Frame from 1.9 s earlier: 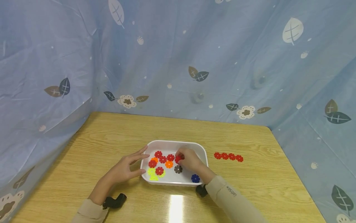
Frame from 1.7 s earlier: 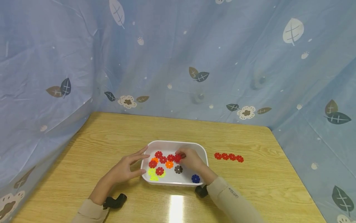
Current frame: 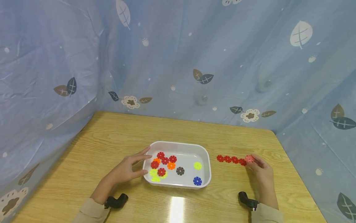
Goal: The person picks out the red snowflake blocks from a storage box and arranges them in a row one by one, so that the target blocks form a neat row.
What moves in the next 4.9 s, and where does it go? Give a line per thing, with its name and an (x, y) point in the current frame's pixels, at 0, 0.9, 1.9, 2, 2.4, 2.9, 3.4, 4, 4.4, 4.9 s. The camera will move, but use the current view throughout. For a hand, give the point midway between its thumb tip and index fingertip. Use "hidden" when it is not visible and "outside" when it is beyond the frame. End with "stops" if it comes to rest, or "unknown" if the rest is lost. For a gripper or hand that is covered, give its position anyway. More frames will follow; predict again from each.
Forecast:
right hand: (252, 159) (255, 164) (256, 163) (256, 162) (248, 157) (226, 153) (198, 153) (173, 153) (171, 155) (173, 159)

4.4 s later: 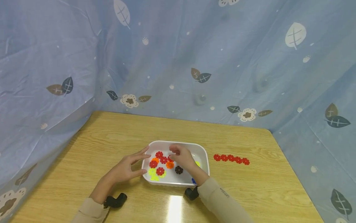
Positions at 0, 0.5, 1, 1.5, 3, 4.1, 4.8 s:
red snowflake block: (170, 159) (172, 158) (172, 157) (173, 157) (215, 155) (218, 165) (217, 166)
right hand: (169, 153) (171, 157) (170, 161) (171, 159) (216, 154) (220, 166) (221, 162)

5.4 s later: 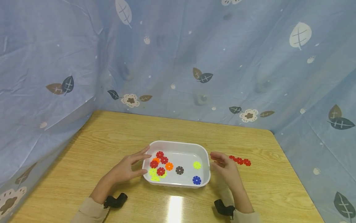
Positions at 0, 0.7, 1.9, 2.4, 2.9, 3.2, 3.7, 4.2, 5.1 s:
red snowflake block: (161, 172) (161, 172) (161, 171) (161, 170) (162, 169) (162, 167) (172, 160) (202, 157) (227, 165)
right hand: (212, 159) (176, 159) (160, 172) (161, 173) (161, 172) (162, 168) (174, 161) (204, 157) (230, 166)

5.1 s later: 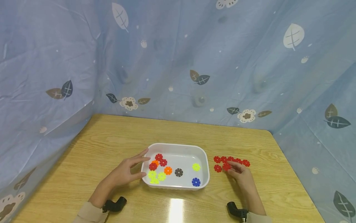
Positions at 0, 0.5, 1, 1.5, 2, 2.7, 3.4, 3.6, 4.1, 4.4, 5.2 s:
right hand: (229, 166) (230, 168) (233, 165) (221, 161) (196, 160) (163, 156) (163, 162) (163, 163) (163, 164) (163, 164) (166, 157)

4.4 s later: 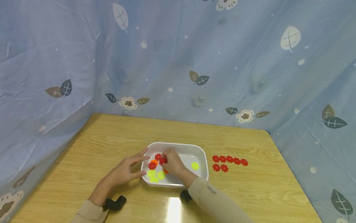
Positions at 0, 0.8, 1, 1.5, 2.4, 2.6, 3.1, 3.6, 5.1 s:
red snowflake block: (163, 160) (165, 156) (173, 155) (201, 156) (232, 165) (232, 167) stops
right hand: (162, 163) (165, 156) (173, 155) (202, 156) (235, 164) (236, 166) (236, 166) (235, 161) (173, 158)

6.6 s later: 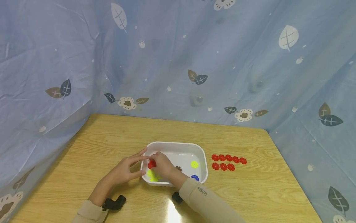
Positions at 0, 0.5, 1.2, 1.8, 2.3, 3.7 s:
red snowflake block: (151, 165) (152, 165) (152, 165) (155, 162) (172, 156) (238, 162)
right hand: (151, 165) (151, 167) (153, 168) (154, 165) (173, 157) (240, 162)

